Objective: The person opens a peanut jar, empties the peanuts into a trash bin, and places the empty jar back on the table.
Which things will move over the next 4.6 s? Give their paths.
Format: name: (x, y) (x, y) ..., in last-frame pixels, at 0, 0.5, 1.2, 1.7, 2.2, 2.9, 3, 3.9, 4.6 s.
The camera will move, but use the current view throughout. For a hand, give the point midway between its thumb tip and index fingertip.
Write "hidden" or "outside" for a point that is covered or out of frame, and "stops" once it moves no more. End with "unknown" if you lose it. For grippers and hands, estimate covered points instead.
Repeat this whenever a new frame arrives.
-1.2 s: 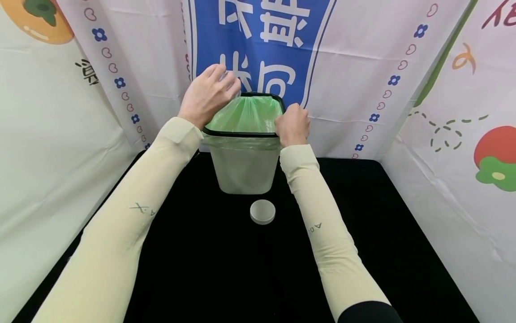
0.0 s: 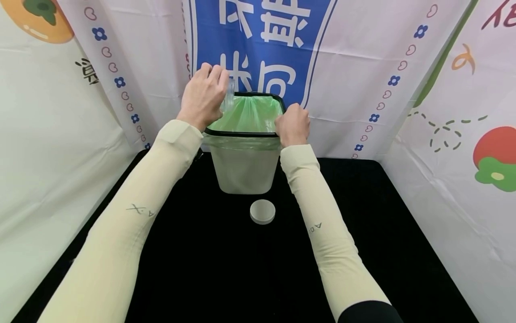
clear plastic jar: (221, 94) (218, 92) (213, 89) (208, 90) (214, 98) (214, 118) (216, 123) (220, 155) (219, 170)
left hand: (210, 90) (211, 91) (212, 89) (210, 88) (215, 96) (219, 115) (220, 120) (224, 154) (222, 168)

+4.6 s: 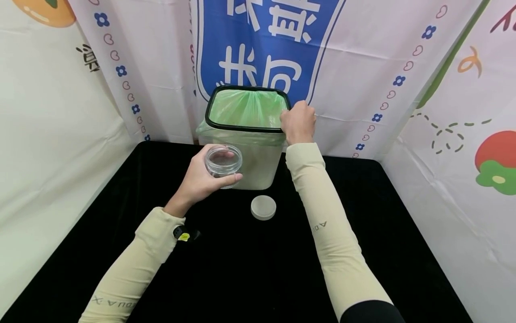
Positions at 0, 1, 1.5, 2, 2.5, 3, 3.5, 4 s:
clear plastic jar: (223, 165) (227, 180) (228, 185) (230, 190) (230, 193) (233, 195) stops
left hand: (227, 163) (230, 178) (230, 182) (231, 187) (230, 188) (233, 191) stops

